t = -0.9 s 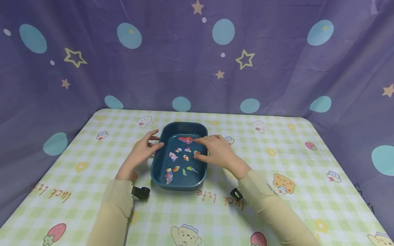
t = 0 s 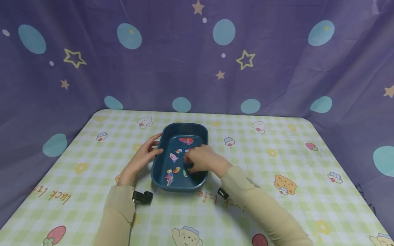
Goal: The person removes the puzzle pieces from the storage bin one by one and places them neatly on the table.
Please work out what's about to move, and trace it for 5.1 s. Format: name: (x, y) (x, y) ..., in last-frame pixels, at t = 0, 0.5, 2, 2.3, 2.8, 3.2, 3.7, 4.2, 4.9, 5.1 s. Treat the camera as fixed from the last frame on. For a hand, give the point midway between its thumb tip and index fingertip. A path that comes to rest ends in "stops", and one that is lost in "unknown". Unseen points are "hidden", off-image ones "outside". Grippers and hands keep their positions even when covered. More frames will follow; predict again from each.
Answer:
thin yellow-green puzzle piece: (190, 170) (190, 169) (188, 166) (187, 162) (193, 151) (200, 143) (215, 141) (224, 143) (226, 145) (227, 145)
right hand: (184, 169) (186, 169) (184, 166) (184, 162) (190, 151) (197, 143) (211, 140) (219, 142) (222, 144) (222, 145)

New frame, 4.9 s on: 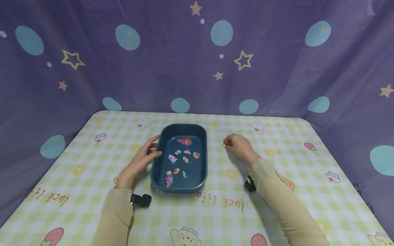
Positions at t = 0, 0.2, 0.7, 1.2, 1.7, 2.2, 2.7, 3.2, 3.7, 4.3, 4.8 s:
right hand: (220, 145) (220, 145) (220, 145) (218, 144) (207, 141) (192, 146) (180, 160) (176, 169) stops

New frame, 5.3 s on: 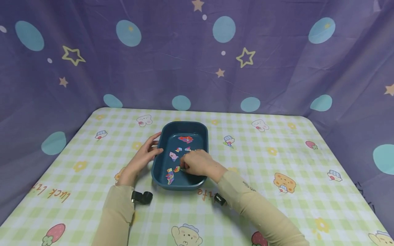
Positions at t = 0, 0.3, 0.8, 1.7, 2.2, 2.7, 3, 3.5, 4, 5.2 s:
small green puzzle piece: (183, 170) (183, 169) (183, 164) (194, 148) (209, 140) (221, 139) (227, 141) (233, 143) (233, 145) hidden
right hand: (179, 170) (180, 169) (180, 166) (190, 149) (204, 140) (216, 139) (222, 140) (228, 142) (229, 144) (220, 141)

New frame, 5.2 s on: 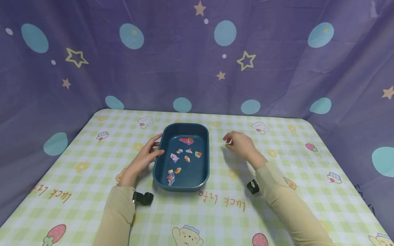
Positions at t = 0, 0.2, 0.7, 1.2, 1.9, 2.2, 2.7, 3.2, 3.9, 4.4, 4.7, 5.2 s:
small red and yellow puzzle piece: (179, 170) (179, 170) (179, 170) (179, 170) (178, 171) (178, 171) (178, 170) (179, 170) (183, 162) (191, 153) (197, 146) (211, 140)
right hand: (221, 143) (215, 141) (199, 147) (181, 159) (171, 170) (171, 172) (171, 173) (173, 172) (177, 164) (184, 156) (190, 149) (205, 142)

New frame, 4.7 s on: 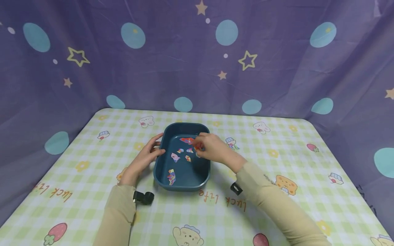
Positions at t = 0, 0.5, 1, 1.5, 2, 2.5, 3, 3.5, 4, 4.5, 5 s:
small red and yellow puzzle piece: (198, 146) (212, 140) (228, 138) (238, 140) (242, 143) (243, 144) stops
right hand: (191, 149) (206, 142) (221, 141) (232, 141) (236, 144) (236, 145) (232, 143) (217, 142) (196, 145) (178, 164) (169, 175)

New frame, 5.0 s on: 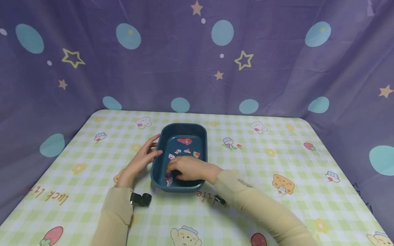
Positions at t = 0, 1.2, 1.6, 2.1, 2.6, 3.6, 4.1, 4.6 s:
long purple and pink puzzle piece: (169, 179) (169, 179) (169, 179) (170, 179) (170, 179) (171, 179) (180, 165) (194, 153)
right hand: (166, 176) (168, 178) (171, 180) (171, 176) (170, 177) (170, 178) (181, 165) (194, 152)

